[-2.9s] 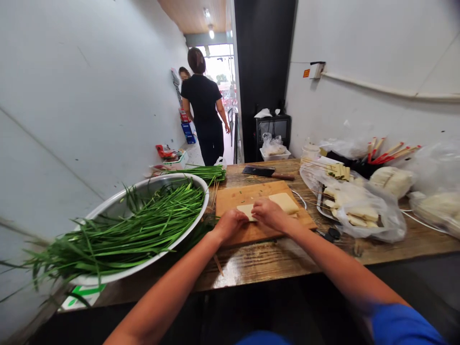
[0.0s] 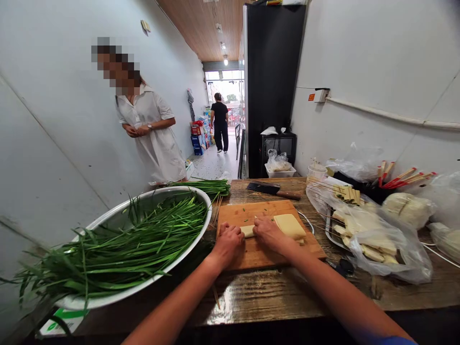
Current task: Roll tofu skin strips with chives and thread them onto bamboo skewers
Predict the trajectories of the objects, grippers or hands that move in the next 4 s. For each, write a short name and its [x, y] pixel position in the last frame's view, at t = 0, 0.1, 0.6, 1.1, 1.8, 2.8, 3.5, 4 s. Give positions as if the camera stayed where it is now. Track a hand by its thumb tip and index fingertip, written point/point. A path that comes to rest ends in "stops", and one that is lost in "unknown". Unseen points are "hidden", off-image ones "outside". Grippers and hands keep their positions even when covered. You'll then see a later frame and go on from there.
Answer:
left hand: [244, 239]/[243, 242] [243, 237]/[243, 242] [241, 232]/[243, 238] [241, 228]/[243, 235] [241, 225]/[245, 224] [244, 238]/[248, 238] stops
right hand: [255, 233]/[257, 235] [254, 234]/[254, 235] [253, 234]/[253, 234] [252, 230]/[252, 230] [252, 225]/[251, 228] [218, 298]/[222, 293] [219, 297]/[220, 296] unknown

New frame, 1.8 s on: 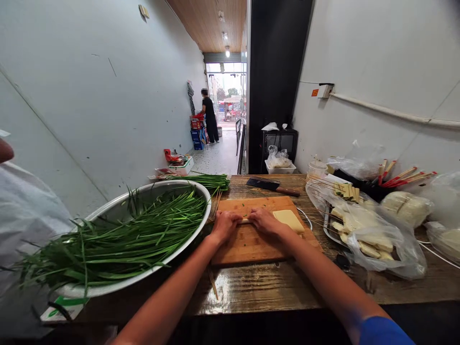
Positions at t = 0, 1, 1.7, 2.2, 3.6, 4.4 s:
tofu skin sheet: [244, 219] [248, 231] [248, 230] [247, 230] [247, 227] [246, 227]
bamboo skewer: hidden hidden [209, 286] hidden [257, 265] [257, 265]
left hand: [240, 219]/[244, 219] [243, 232]/[246, 233] [242, 231]/[245, 232] [241, 231]/[245, 230] stops
right hand: [250, 220]/[250, 223] [216, 290]/[220, 285] [216, 289]/[217, 287] unknown

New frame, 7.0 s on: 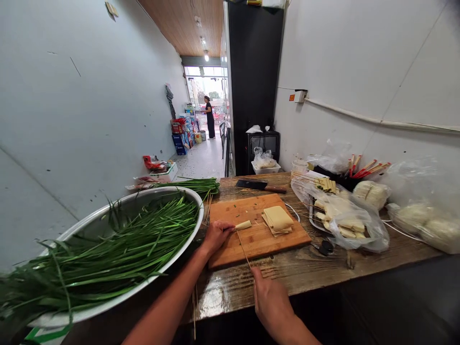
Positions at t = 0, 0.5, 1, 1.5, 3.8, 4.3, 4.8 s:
tofu skin sheet: [241, 226] [241, 226] [240, 226] [241, 226] [225, 210] stops
bamboo skewer: [244, 251] [244, 248] [243, 247] [247, 263] [229, 223] stops
tofu skin sheet: [278, 218] [278, 218] [278, 218] [278, 218] [276, 211] [279, 201] [255, 219]
left hand: [233, 228]/[237, 228] [233, 228]/[237, 228] [234, 228]/[237, 228] [234, 229]/[238, 227] [281, 221]/[278, 225] [276, 201]/[277, 205] [250, 223]/[253, 226]
right hand: [262, 289]/[254, 270] [259, 277]/[252, 263] [252, 265]/[251, 266] [263, 275]/[266, 276] [290, 218]/[285, 219] [287, 201]/[284, 205] unknown

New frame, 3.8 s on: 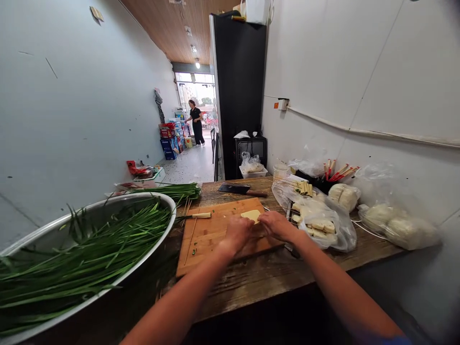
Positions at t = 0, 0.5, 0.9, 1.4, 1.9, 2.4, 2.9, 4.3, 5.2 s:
tofu skin sheet: [252, 217] [255, 206] [228, 226] [222, 240] [193, 255] stops
small bunch of chives: hidden hidden hidden hidden hidden hidden hidden [122, 230] [133, 231]
left hand: [253, 227]/[252, 231] [250, 207]/[252, 210] [222, 230]/[226, 233] unknown
right hand: [263, 223]/[260, 224] [261, 207]/[259, 211] unknown

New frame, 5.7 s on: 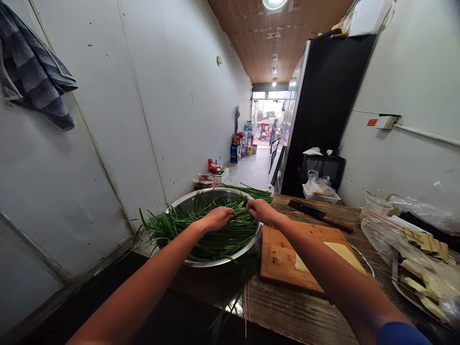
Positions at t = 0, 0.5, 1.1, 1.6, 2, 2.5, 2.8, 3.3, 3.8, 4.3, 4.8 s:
small bunch of chives: [240, 210] [229, 196] [205, 148] [241, 207] [241, 208] [240, 212] [241, 220] [262, 211] [261, 214] [264, 208] [279, 211]
left hand: [234, 216]/[233, 222] [231, 199]/[231, 204] [212, 142]/[214, 147] [242, 211]/[239, 217] [242, 213]/[237, 219] [240, 221]/[236, 227] [243, 220]/[234, 228] [217, 217]/[216, 215] [258, 214]/[258, 216] [262, 209]/[257, 217] [275, 210]/[273, 217]
right hand: [250, 211]/[246, 212] [242, 228]/[239, 227] [229, 241]/[227, 244] [250, 211]/[248, 197] [255, 213]/[253, 197] [248, 220]/[245, 217] [245, 222]/[247, 224] [273, 214]/[274, 217] [265, 215]/[265, 218] [266, 212]/[267, 213] [279, 209]/[284, 213]

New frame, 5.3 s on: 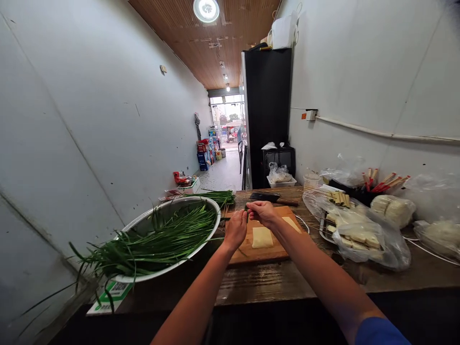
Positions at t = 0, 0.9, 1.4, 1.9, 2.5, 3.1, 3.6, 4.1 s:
small bunch of chives: [247, 209] [256, 219] [262, 238] [265, 234] [266, 239] [265, 239] [264, 238] hidden
left hand: [246, 212]/[250, 217] [255, 220]/[256, 227] [260, 238]/[263, 238] [260, 235]/[262, 235] [261, 239]/[264, 240] [264, 248]/[262, 243] [263, 237]/[261, 242] [258, 234]/[259, 235]
right hand: [244, 204]/[249, 208] [262, 222]/[260, 223] [267, 240]/[269, 241] [279, 230]/[274, 229] [273, 240]/[273, 243] [273, 244]/[273, 245] [271, 240]/[273, 242] [271, 234]/[272, 237]

